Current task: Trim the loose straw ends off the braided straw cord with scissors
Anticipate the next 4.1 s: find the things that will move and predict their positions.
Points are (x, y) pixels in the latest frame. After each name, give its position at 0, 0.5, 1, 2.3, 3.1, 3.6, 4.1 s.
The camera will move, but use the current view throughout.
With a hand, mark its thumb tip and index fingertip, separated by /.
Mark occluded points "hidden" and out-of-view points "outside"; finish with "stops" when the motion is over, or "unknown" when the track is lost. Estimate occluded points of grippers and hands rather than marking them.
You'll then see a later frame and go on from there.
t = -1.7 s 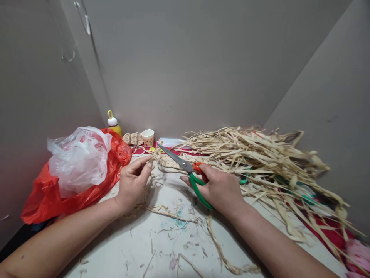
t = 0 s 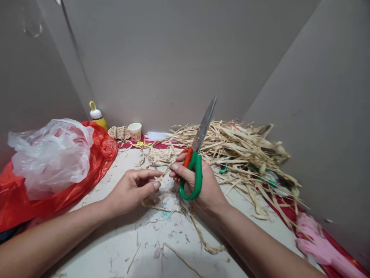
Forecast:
scissors with orange and green handles: (194, 151) (203, 144) (182, 157) (169, 164) (182, 156) (210, 144) (218, 140)
braided straw cord: (162, 176) (161, 184) (149, 168) (135, 170) (151, 162) (159, 171) (153, 172)
left hand: (160, 185)/(165, 177) (162, 192)/(162, 192) (149, 165)/(151, 160) (135, 155)/(135, 146) (151, 169)/(153, 162) (153, 181)/(158, 170) (150, 178)/(156, 177)
right hand: (172, 165)/(178, 160) (179, 162)/(183, 155) (170, 163)/(178, 166) (170, 172)/(180, 171) (166, 168)/(174, 168) (181, 157)/(191, 154) (188, 151)/(197, 149)

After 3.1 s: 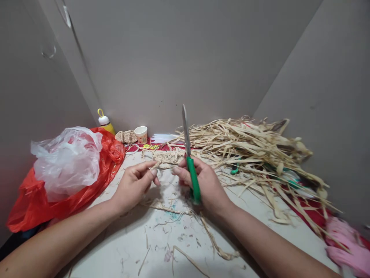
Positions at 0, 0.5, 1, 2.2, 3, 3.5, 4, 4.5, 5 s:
scissors with orange and green handles: (189, 158) (216, 144) (225, 140) (180, 165) (179, 167) (180, 167) (187, 164) (197, 155) (219, 145)
braided straw cord: (158, 164) (166, 173) (160, 174) (147, 186) (145, 186) (147, 180) (148, 178) (167, 193) (179, 195)
left hand: (158, 171)/(160, 164) (161, 184)/(165, 172) (157, 180)/(163, 179) (151, 167)/(150, 167) (146, 164)/(146, 163) (149, 163)/(149, 161) (148, 161)/(147, 160) (168, 185)/(168, 185) (176, 196)/(179, 192)
right hand: (173, 170)/(181, 170) (188, 159)/(197, 155) (194, 153)/(204, 149) (177, 176)/(186, 173) (179, 177)/(183, 167) (179, 176)/(185, 168) (179, 173)/(192, 174) (170, 176)/(180, 170) (183, 164)/(195, 158)

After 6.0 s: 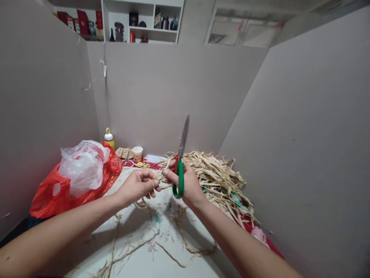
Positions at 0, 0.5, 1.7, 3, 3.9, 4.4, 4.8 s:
scissors with orange and green handles: (180, 158) (178, 179) (178, 198) (184, 194) (177, 201) stops
braided straw cord: (158, 182) (147, 202) (142, 208) (138, 206) (145, 203) stops
left hand: (162, 183)/(159, 186) (157, 186)/(156, 186) (157, 186)/(154, 186) (153, 181)/(152, 182) (154, 182)/(150, 177) stops
right hand: (164, 171)/(171, 167) (170, 186)/(176, 187) (177, 205)/(184, 203) (180, 201)/(186, 198) (177, 209)/(182, 205) stops

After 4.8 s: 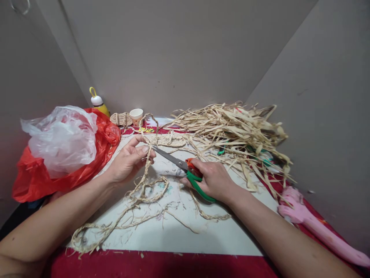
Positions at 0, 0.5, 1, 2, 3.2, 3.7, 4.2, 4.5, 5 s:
braided straw cord: (144, 178) (144, 178) (144, 178) (146, 179) (147, 178) (151, 171) stops
right hand: (184, 178)/(192, 173) (183, 180)/(193, 176) (184, 182)/(193, 177) (182, 182)/(193, 179) (186, 175)/(196, 173) (192, 186)/(196, 190) (193, 184)/(190, 196) (194, 182)/(189, 195) (192, 180)/(191, 200)

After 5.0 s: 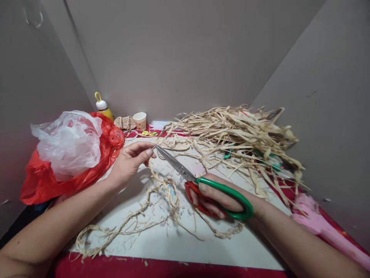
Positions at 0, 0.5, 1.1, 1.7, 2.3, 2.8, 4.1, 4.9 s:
scissors with orange and green handles: (194, 180) (221, 154) (237, 150) (259, 142) (249, 146) (238, 138) (193, 163) (187, 169)
braided straw cord: (155, 178) (160, 181) (179, 196) (187, 194) (184, 195) (167, 182) (149, 172) (156, 174)
left hand: (153, 152)/(154, 147) (161, 160)/(162, 153) (181, 193)/(183, 184) (177, 187)/(186, 187) (186, 198)/(185, 201) (175, 177)/(173, 175) (151, 150)/(146, 151) (148, 158)/(154, 157)
right hand: (198, 186)/(196, 207) (197, 173)/(200, 171) (198, 163)/(206, 164) (213, 153)/(220, 152) (208, 156)/(213, 156) (209, 150)/(215, 150) (193, 174)/(200, 170) (187, 177)/(198, 176)

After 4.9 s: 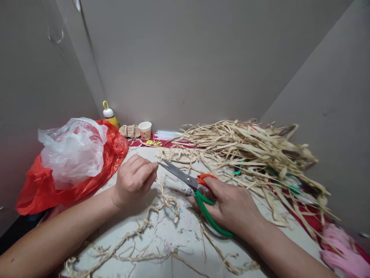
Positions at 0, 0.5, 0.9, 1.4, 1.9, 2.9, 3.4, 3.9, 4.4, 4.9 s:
scissors with orange and green handles: (195, 185) (196, 183) (198, 181) (219, 177) (242, 173) (217, 177) (201, 178) (201, 178) (201, 178) (206, 175)
braided straw cord: (161, 190) (163, 193) (163, 191) (169, 202) (180, 206) (169, 193) (167, 188) (173, 189) (174, 190) (173, 187)
left hand: (154, 170)/(160, 170) (154, 171)/(160, 170) (156, 169)/(158, 170) (180, 189)/(176, 188) (185, 205)/(182, 199) (169, 177)/(166, 174) (163, 168)/(162, 163) (167, 173)/(168, 165) (166, 171)/(165, 163) (162, 167)/(162, 159)
right hand: (195, 195)/(206, 194) (196, 194)/(208, 191) (199, 190)/(209, 189) (193, 193)/(200, 186) (205, 181)/(217, 178) (201, 185)/(211, 186) (200, 187)/(210, 181) (204, 185)/(214, 184) (204, 186)/(213, 187) (205, 183)/(214, 182)

